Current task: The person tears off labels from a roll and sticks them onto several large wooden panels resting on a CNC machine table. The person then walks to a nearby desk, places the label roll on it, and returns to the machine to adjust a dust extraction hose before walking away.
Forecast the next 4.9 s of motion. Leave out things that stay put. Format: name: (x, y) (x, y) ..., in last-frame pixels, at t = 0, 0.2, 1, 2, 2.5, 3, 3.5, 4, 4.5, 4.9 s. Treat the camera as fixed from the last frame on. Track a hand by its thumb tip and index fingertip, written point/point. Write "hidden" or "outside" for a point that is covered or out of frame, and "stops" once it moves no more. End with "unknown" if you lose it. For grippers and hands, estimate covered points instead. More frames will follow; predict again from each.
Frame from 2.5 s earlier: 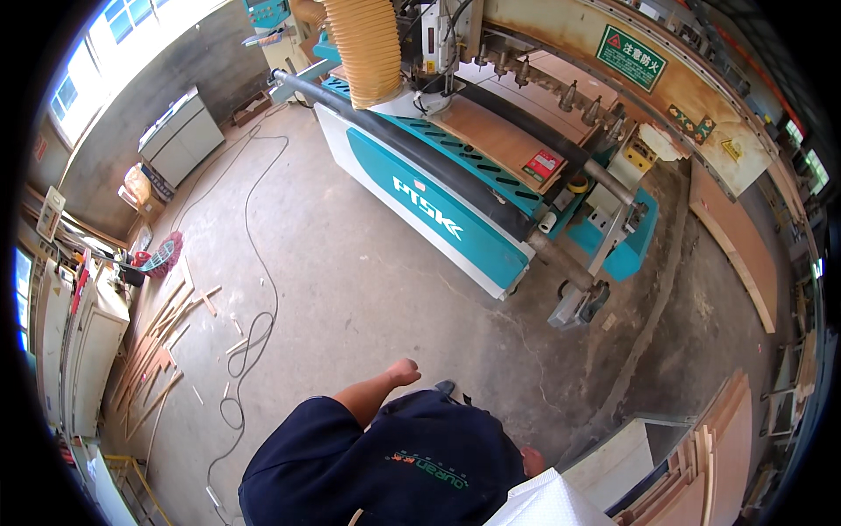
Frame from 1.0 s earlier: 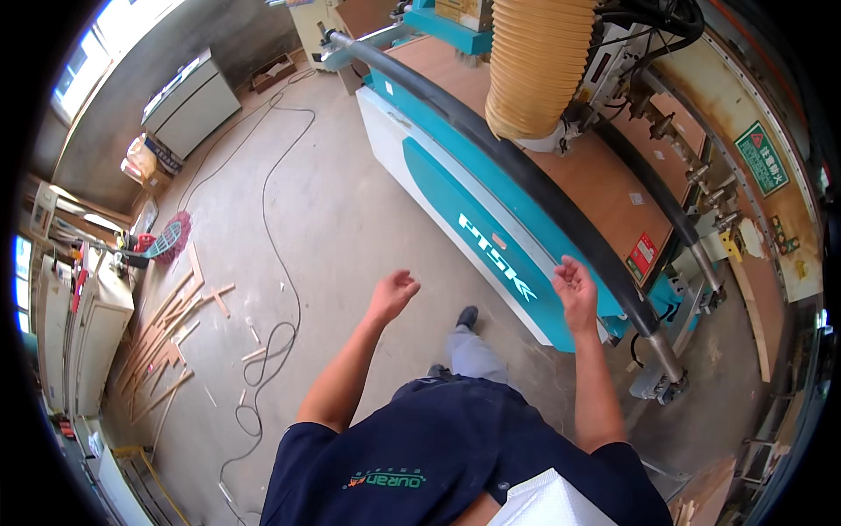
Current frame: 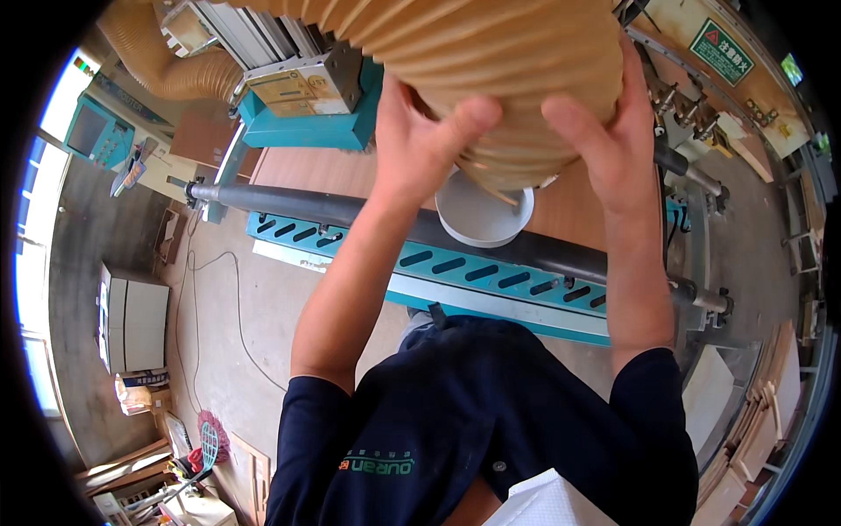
tan corrugated dust extraction hose: (506, 72) (481, 89) (486, 121) (571, 94) (600, 94) (614, 93) (623, 66) outside stops
left hand: (518, 109)/(453, 37) (497, 123)/(444, 62) (491, 218)/(455, 149) (512, 223)/(470, 149) (521, 212)/(491, 145) (524, 195)/(501, 131) (521, 172)/(498, 119) (433, 339)/(430, 345) (421, 372)/(419, 373) (414, 402)/(415, 397)
right hand: (555, 92)/(583, 17) (536, 116)/(570, 49) (514, 216)/(531, 164) (528, 223)/(538, 189) (553, 209)/(562, 184) (562, 200)/(573, 166) (566, 183)/(573, 159) (519, 326)/(528, 300) (497, 371)/(498, 351) (477, 411)/(474, 391)

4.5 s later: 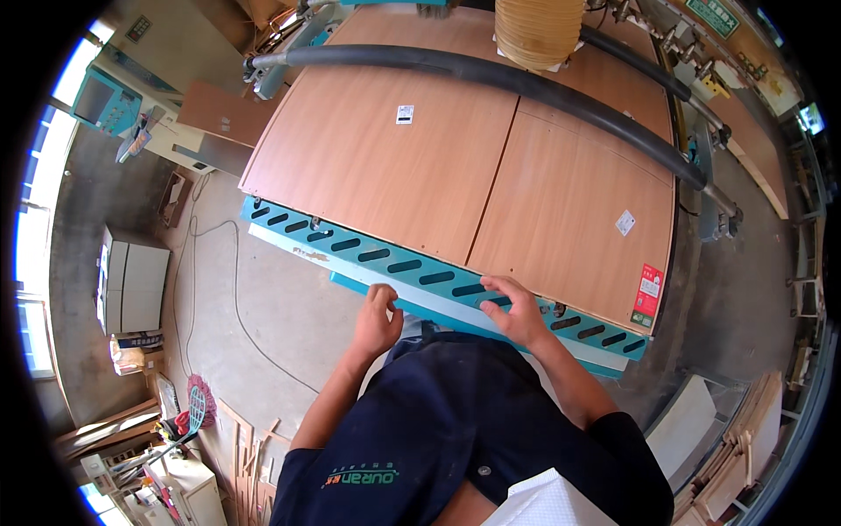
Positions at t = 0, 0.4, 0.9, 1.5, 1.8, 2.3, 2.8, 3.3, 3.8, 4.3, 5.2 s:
left hand: (398, 304)/(396, 305) (391, 346)/(394, 341) (370, 380)/(363, 390) (438, 390)/(432, 373) (538, 428)/(541, 412) (596, 402)/(593, 391) (635, 336)/(634, 333) (662, 321)/(656, 320) (665, 276)/(661, 276) (690, 225)/(688, 228) (679, 213)/(676, 211)
right hand: (485, 305)/(487, 281) (460, 356)/(459, 332) (450, 432)/(457, 411) (539, 476)/(547, 459) (589, 489)/(598, 480) (629, 467)/(635, 458) (666, 425)/(665, 422) (722, 346)/(720, 344) (705, 354)/(704, 353) (725, 300)/(721, 303) (732, 249)/(730, 248)

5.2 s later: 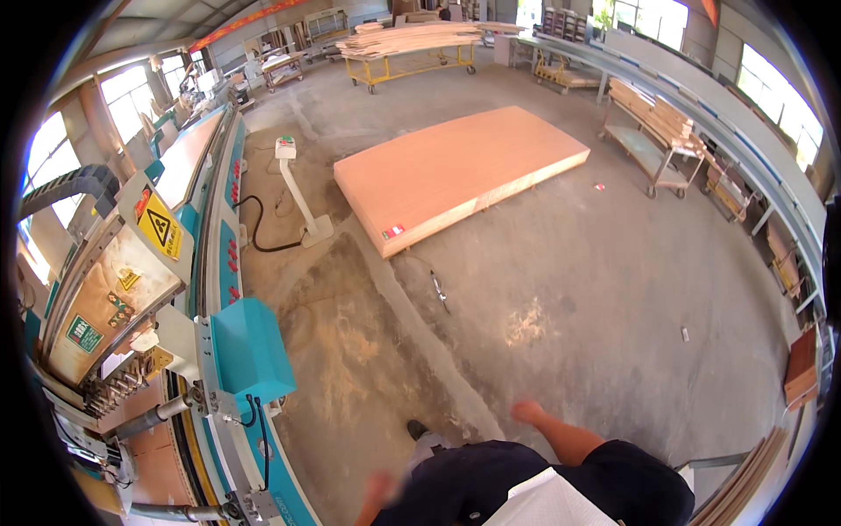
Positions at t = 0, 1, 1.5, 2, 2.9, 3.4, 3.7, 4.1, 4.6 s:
left hand: (391, 481)/(388, 478) (371, 438)/(367, 433) (410, 411)/(401, 407) (415, 448)/(408, 457) (417, 466)/(415, 479) (414, 460)/(415, 463) (416, 460)/(418, 466) (402, 482)/(400, 483) (388, 405)/(388, 405)
right hand: (514, 416)/(513, 414) (468, 377)/(476, 375) (535, 393)/(533, 393) (498, 363)/(492, 359) (506, 379)/(506, 377) (477, 366)/(475, 367) (478, 378)/(478, 378) (485, 380)/(488, 379) (544, 408)/(545, 411)

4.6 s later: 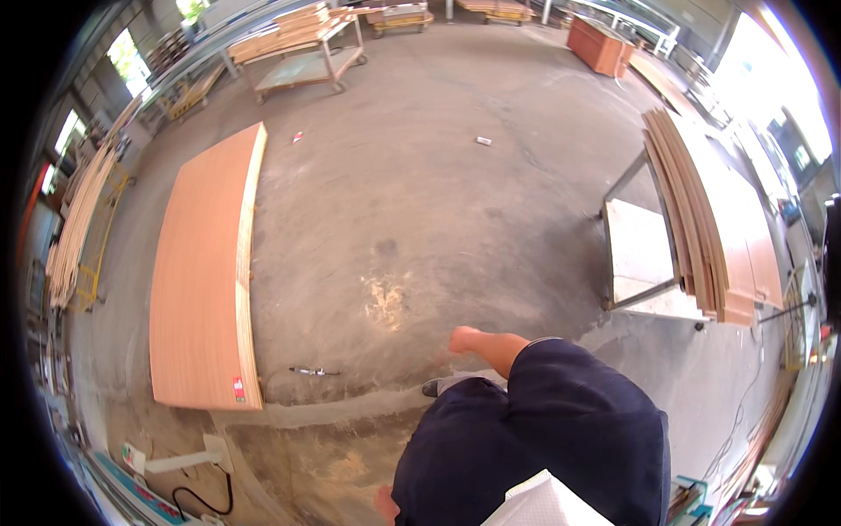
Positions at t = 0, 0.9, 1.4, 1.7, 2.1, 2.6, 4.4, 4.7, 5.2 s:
left hand: (391, 487)/(391, 486) (398, 476)/(400, 475) (398, 457)/(399, 456) (397, 455)/(398, 454) (408, 480)/(410, 481) (460, 485)/(463, 489) (444, 499)/(450, 499) (420, 520)/(425, 518) outside
right hand: (452, 349)/(457, 347) (445, 356)/(450, 353) (440, 362)/(444, 362) (454, 360)/(458, 361) (462, 354)/(465, 352) (416, 341)/(414, 340) (387, 370)/(385, 367) (368, 414)/(368, 411) (347, 479)/(347, 473)

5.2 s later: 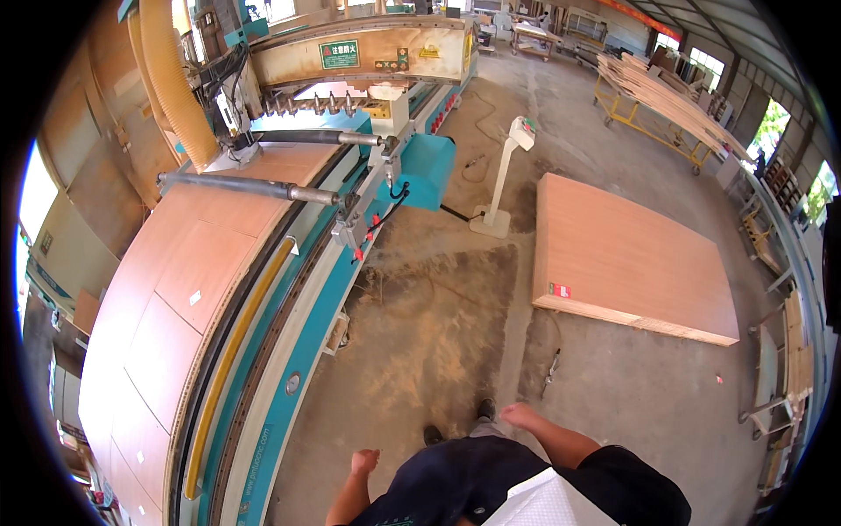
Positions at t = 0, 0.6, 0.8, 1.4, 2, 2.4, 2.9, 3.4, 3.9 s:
left hand: (376, 451)/(379, 456) (383, 442)/(383, 449) (385, 427)/(386, 434) (385, 441)/(385, 451) (391, 438)/(390, 444) (390, 439)/(389, 447) (386, 435)/(385, 442) (387, 438)/(387, 446) (392, 437)/(391, 445)
right hand: (500, 416)/(502, 416) (496, 405)/(497, 406) (506, 409)/(507, 411) (501, 404)/(502, 406) (505, 400)/(502, 400) (501, 395)/(500, 395) (501, 396)/(499, 395) (502, 401)/(500, 400) (508, 407)/(507, 407)

